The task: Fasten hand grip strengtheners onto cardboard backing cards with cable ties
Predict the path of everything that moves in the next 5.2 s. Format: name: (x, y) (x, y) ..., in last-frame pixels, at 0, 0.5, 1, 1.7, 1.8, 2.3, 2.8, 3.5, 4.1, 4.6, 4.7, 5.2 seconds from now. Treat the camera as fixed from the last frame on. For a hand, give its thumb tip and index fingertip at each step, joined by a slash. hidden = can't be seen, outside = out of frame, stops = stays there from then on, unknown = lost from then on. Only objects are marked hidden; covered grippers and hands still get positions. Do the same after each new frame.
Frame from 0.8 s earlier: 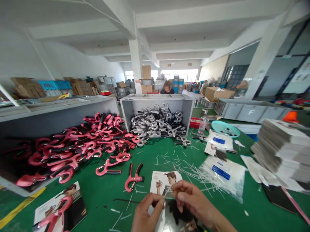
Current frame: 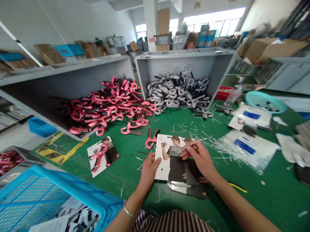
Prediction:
printed cardboard backing card: (171, 159) (166, 162) (175, 166) (176, 169) (177, 169) (179, 169) (177, 168) (179, 164) (178, 163) (176, 170) (174, 170) (174, 168)
white cable tie: (190, 145) (170, 152) (177, 157) (179, 160) (180, 159) (180, 160) (177, 164) hidden hidden hidden hidden hidden
white cable tie: hidden hidden hidden hidden hidden hidden hidden (209, 146) (210, 139) (174, 149) (172, 150) (169, 151)
left hand: (163, 158)/(161, 155) (160, 158)/(163, 155) (171, 164)/(173, 159) (168, 179)/(180, 173) (170, 177)/(181, 173) (173, 171)/(177, 173) (173, 166)/(169, 157) (174, 160)/(172, 154) (161, 160)/(162, 156) (163, 152)/(164, 153) (160, 150)/(162, 152) (157, 153)/(161, 155)
right hand: (189, 148)/(189, 148) (173, 152)/(171, 152) (179, 156)/(178, 158) (183, 157)/(180, 159) (184, 156)/(181, 157) (184, 157)/(182, 158) (181, 165)/(179, 165) (210, 148)/(209, 149) (215, 143)/(213, 143) (172, 148)/(173, 150) (171, 149)/(171, 151) (170, 151)/(168, 151)

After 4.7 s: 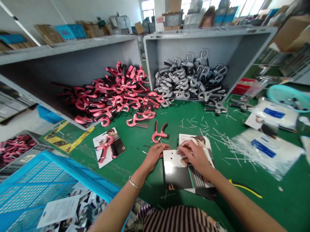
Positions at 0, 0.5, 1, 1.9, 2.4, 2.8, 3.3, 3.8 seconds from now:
printed cardboard backing card: (184, 169) (184, 167) (185, 166) (201, 176) (200, 179) (201, 184) (204, 198) (207, 211)
white cable tie: (183, 148) (179, 149) (190, 148) (193, 148) (191, 148) (186, 161) (188, 169) (191, 187)
left hand: (168, 146)/(170, 148) (165, 150)/(169, 151) (170, 150)/(172, 149) (175, 161)/(180, 163) (183, 157)/(188, 156) (186, 167)/(179, 151) (185, 179)/(185, 172) (188, 193)/(191, 194)
right hand: (181, 147)/(181, 149) (180, 149)/(177, 149) (184, 147)/(182, 147) (193, 148)/(192, 149) (192, 150)/(191, 151) (190, 169)/(189, 162) (193, 173)/(191, 172) (197, 198)/(195, 192)

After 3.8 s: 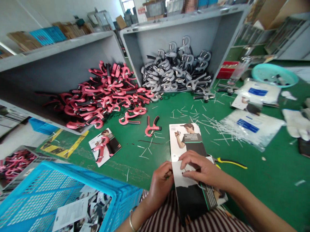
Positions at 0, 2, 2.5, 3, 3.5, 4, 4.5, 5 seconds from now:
printed cardboard backing card: (196, 185) (189, 154) (186, 151) (192, 150) (187, 149) stops
pink and black hand grip strengthener: (152, 128) (152, 128) (154, 128) (151, 116) (190, 146) (187, 150) stops
left hand: (178, 172)/(181, 173) (168, 156)/(167, 150) (153, 127)/(160, 122) (154, 119)/(150, 119) (186, 155)/(186, 157) (176, 148)/(175, 153) (186, 145)/(188, 143) (187, 142)/(188, 142)
right hand: (184, 174)/(183, 170) (197, 156)/(192, 153) (203, 146)/(198, 143) (215, 144)/(209, 143) (199, 145)/(201, 150) (201, 151)/(199, 151) (187, 144)/(188, 147) (188, 149)/(186, 152)

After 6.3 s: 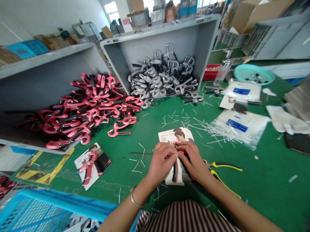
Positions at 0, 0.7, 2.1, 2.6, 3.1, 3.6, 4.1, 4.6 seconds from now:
printed cardboard backing card: (177, 160) (176, 160) (176, 159) (176, 162) (175, 162) (176, 161) (166, 163) (177, 164)
pink and black hand grip strengthener: (178, 160) (177, 158) (178, 157) (178, 158) (177, 158) (178, 158) (168, 160) (180, 163)
yellow and black cutting pliers: (219, 172) (219, 172) (219, 172) (219, 172) (219, 172) (219, 172) (218, 174) (224, 186)
white cable tie: hidden (175, 178) (173, 171) (176, 176) (174, 176) (175, 174) (156, 171) hidden
left hand: (178, 155)/(179, 158) (172, 180)/(166, 171) (173, 174)/(174, 174) (175, 177)/(177, 178) (174, 178)/(176, 182) (179, 184)/(175, 168) (155, 171)/(155, 165) (174, 171)/(170, 158)
right hand: (180, 154)/(177, 150) (182, 178)/(179, 175) (176, 173)/(179, 174) (179, 177)/(183, 179) (176, 179)/(179, 177) (180, 176)/(181, 178) (210, 182)/(212, 160) (231, 196)/(213, 181)

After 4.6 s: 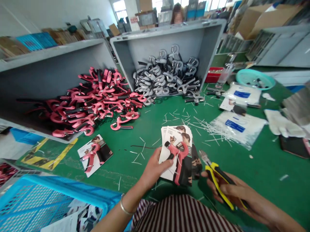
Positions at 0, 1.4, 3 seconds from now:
printed cardboard backing card: (175, 157) (171, 139) (82, 156)
pink and black hand grip strengthener: (178, 155) (168, 139) (79, 156)
yellow and black cutting pliers: (218, 179) (194, 175) (208, 158)
left hand: (172, 161)/(169, 151) (162, 144)/(161, 140) (127, 154)/(124, 148)
right hand: (223, 185)/(207, 173) (195, 181)/(185, 167) (205, 157)/(206, 149)

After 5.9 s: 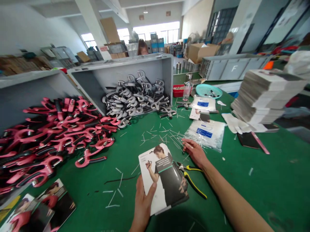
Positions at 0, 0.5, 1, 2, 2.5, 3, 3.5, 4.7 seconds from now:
printed cardboard backing card: (161, 179) (145, 177) (148, 171) (140, 171) (143, 173) (142, 175) (145, 171) (144, 175)
white cable tie: (183, 143) (186, 142) (150, 157) (138, 167) (139, 166) (138, 171) (139, 166) (140, 170)
left hand: (154, 182)/(147, 169) (135, 184)/(132, 173) (140, 177)/(139, 170) (122, 175)/(128, 169) (133, 178)/(135, 168) (127, 186)/(128, 182) (130, 189)/(138, 182) (137, 185)/(142, 186)
right hand: (186, 143)/(183, 141) (185, 142)/(184, 139) (145, 163)/(144, 159) (138, 168)/(136, 170) (139, 167)/(138, 169) (141, 167)/(140, 169) (145, 161)/(143, 162) (144, 167)/(142, 169)

